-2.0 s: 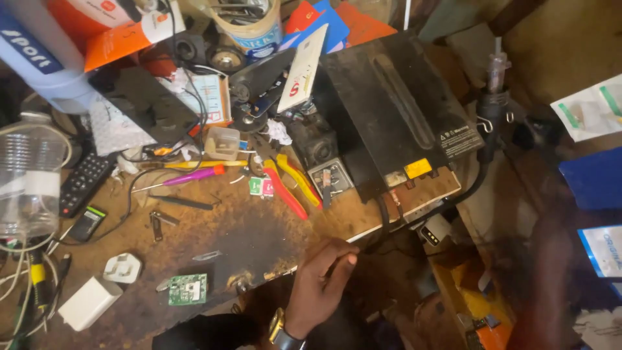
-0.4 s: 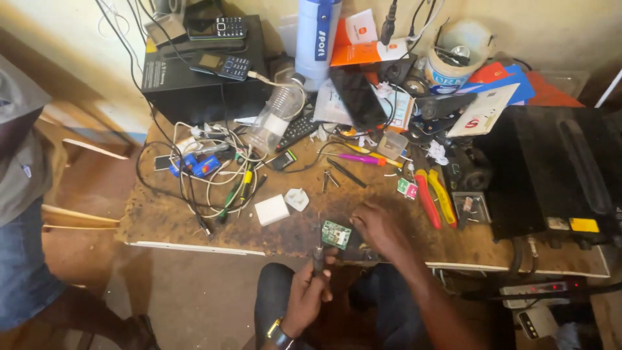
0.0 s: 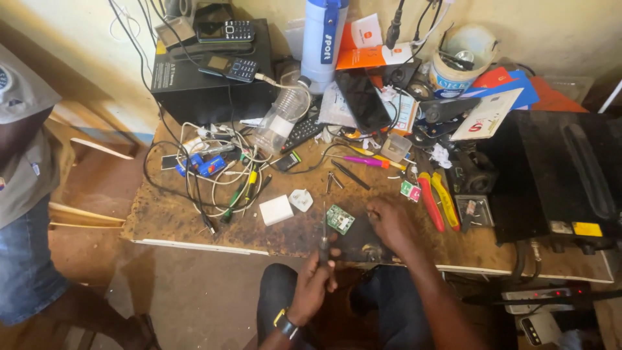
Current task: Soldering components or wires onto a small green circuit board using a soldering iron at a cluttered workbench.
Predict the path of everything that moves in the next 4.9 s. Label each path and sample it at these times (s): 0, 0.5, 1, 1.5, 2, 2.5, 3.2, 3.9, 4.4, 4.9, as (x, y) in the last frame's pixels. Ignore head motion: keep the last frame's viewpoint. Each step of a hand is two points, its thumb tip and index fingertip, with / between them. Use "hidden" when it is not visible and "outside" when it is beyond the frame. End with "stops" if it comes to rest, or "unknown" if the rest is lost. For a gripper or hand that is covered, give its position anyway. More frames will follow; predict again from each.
black-handled soldering iron: (324, 251) (349, 281) (364, 296) stops
short piece of solder wire: (368, 213) (370, 218) (383, 224) (385, 250) (373, 258) stops
left hand: (333, 263)/(341, 254) (351, 289)/(362, 302) (361, 301)/(372, 315) (358, 299)/(366, 313) (370, 303)/(366, 313) (374, 306)/(368, 313) (371, 302)/(364, 305) (370, 300)/(366, 308) (361, 295)/(372, 306) (357, 294)/(371, 307)
right hand: (372, 215)/(373, 217) (372, 225)/(375, 222) (385, 224)/(384, 222) (388, 243)/(384, 239) (382, 252)/(379, 254) stops

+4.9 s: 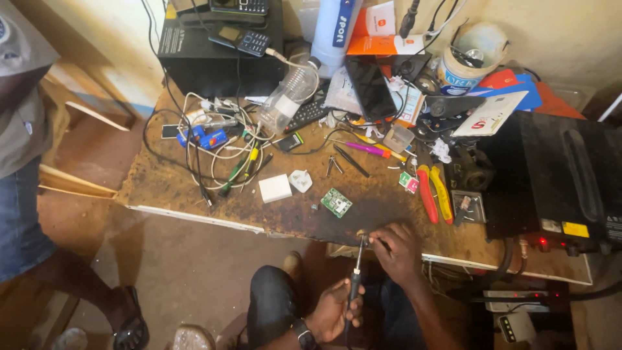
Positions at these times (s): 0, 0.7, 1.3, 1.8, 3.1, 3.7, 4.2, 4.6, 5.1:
left hand: (349, 277)/(361, 290) (349, 278)/(361, 291) (350, 278)/(361, 289) (353, 280)/(364, 289) (362, 285)/(355, 287) (365, 288)/(354, 288) (365, 287)/(352, 288) stops

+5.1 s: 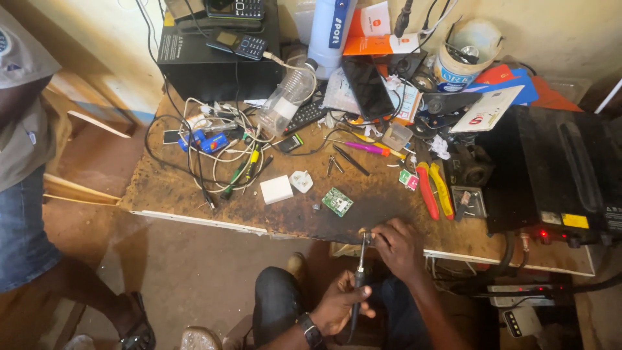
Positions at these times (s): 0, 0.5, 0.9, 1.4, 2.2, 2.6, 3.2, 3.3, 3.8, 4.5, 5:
black-handled soldering iron: (360, 275) (360, 275) (361, 275) (362, 275) (361, 274) (362, 275) (361, 276) (360, 275) (359, 274) (360, 274) (352, 262)
short piece of solder wire: (370, 235) (370, 235) (371, 238) (370, 238) (371, 236) (370, 233) (371, 236) (370, 235) (370, 234) (373, 217) (372, 206)
left hand: (371, 288)/(353, 287) (370, 284)/(353, 287) (367, 282)/(358, 286) (364, 281)/(361, 287) (354, 275)/(368, 286) (354, 275)/(368, 288) (355, 275)/(363, 284) (356, 275)/(363, 285) (355, 274)/(359, 284) (354, 274)/(356, 280) (345, 265)/(358, 268)
right hand: (375, 234)/(374, 235) (375, 233)/(374, 233) (375, 233)/(374, 234) (374, 233)/(373, 234) (373, 233)/(372, 232) (374, 233)/(374, 234) (374, 234)/(374, 233) (375, 235)/(373, 234) (375, 233)/(373, 233) (380, 221)/(376, 218) (386, 220)/(380, 212)

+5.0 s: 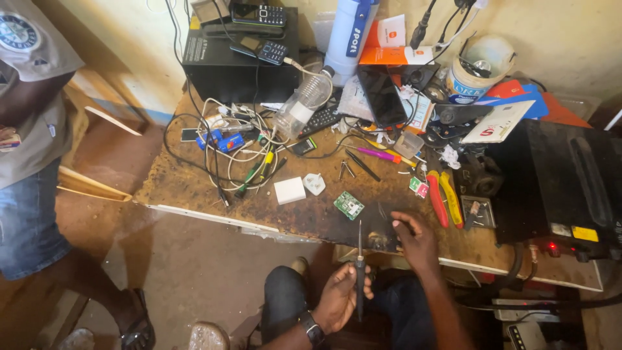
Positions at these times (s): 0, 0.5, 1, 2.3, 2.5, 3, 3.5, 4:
black-handled soldering iron: (361, 264) (354, 264) (363, 248) (400, 229) (406, 232) stops
small green circuit board: (349, 205) (349, 205) (349, 205) (357, 218) (362, 224) stops
left hand: (354, 267)/(367, 270) (355, 271)/(356, 267) (372, 257)/(372, 251) (360, 233)/(347, 202) (364, 243)/(351, 206) (369, 234)/(349, 205) (365, 236)/(352, 210) (365, 236)/(352, 209)
right hand: (396, 224)/(390, 216) (407, 248)/(401, 245) (376, 296)/(380, 273) (400, 244)/(411, 233) (412, 245)/(418, 235) (409, 247)/(411, 234) (414, 246)/(413, 234) (414, 246)/(413, 235)

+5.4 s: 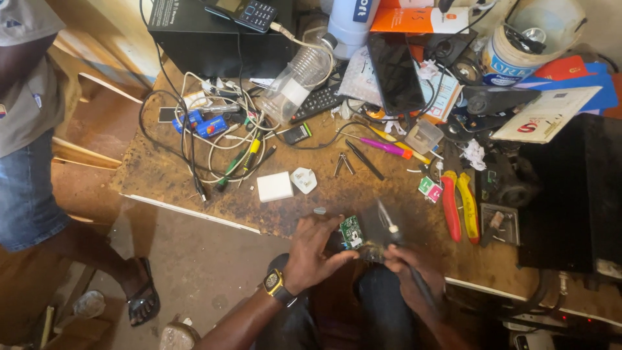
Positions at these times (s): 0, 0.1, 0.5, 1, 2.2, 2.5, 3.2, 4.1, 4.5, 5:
black-handled soldering iron: (398, 238) (388, 238) (376, 235) (379, 232) (381, 231) (381, 231) (382, 234) (385, 235) (382, 235) (388, 239)
small green circuit board: (351, 232) (352, 234) (354, 242) (359, 244) (362, 243) (361, 241) (362, 243) stops
left hand: (358, 257)/(343, 219) (360, 260)/(344, 221) (362, 271)/(351, 230) (349, 248)/(351, 239) (356, 255)/(354, 241) (356, 255)/(351, 248) (356, 254)/(355, 241) (355, 253)/(357, 244) stops
right hand: (394, 259)/(392, 249) (382, 259)/(383, 248) (364, 263)/(366, 245) (366, 259)/(370, 242) (372, 254)/(373, 238) (374, 254)/(374, 237) (365, 262)/(374, 242) (367, 263)/(376, 246) (366, 263)/(373, 248) (371, 265)/(378, 252)

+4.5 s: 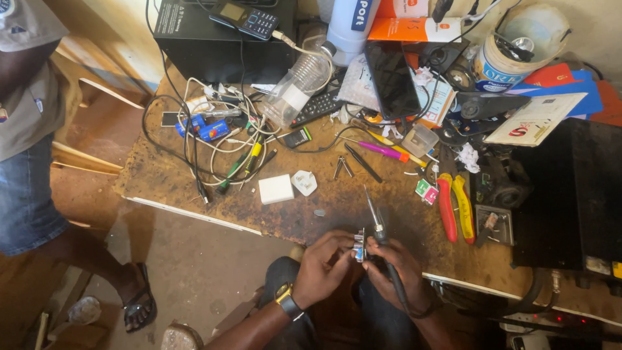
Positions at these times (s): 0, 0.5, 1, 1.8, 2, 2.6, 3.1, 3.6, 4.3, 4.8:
left hand: (352, 250)/(357, 243) (354, 251)/(360, 247) (355, 254)/(352, 249) (352, 256)/(353, 243) (354, 256)/(353, 243) (355, 257)/(355, 244) (358, 256)/(348, 245) (351, 245)/(348, 248) (351, 250)/(344, 234) (357, 255)/(352, 233)
right hand: (366, 263)/(372, 247) (371, 265)/(378, 251) (365, 266)/(371, 251) (364, 268)/(376, 236) (364, 268)/(375, 236) (369, 267)/(379, 234) (371, 263)/(376, 242) stops

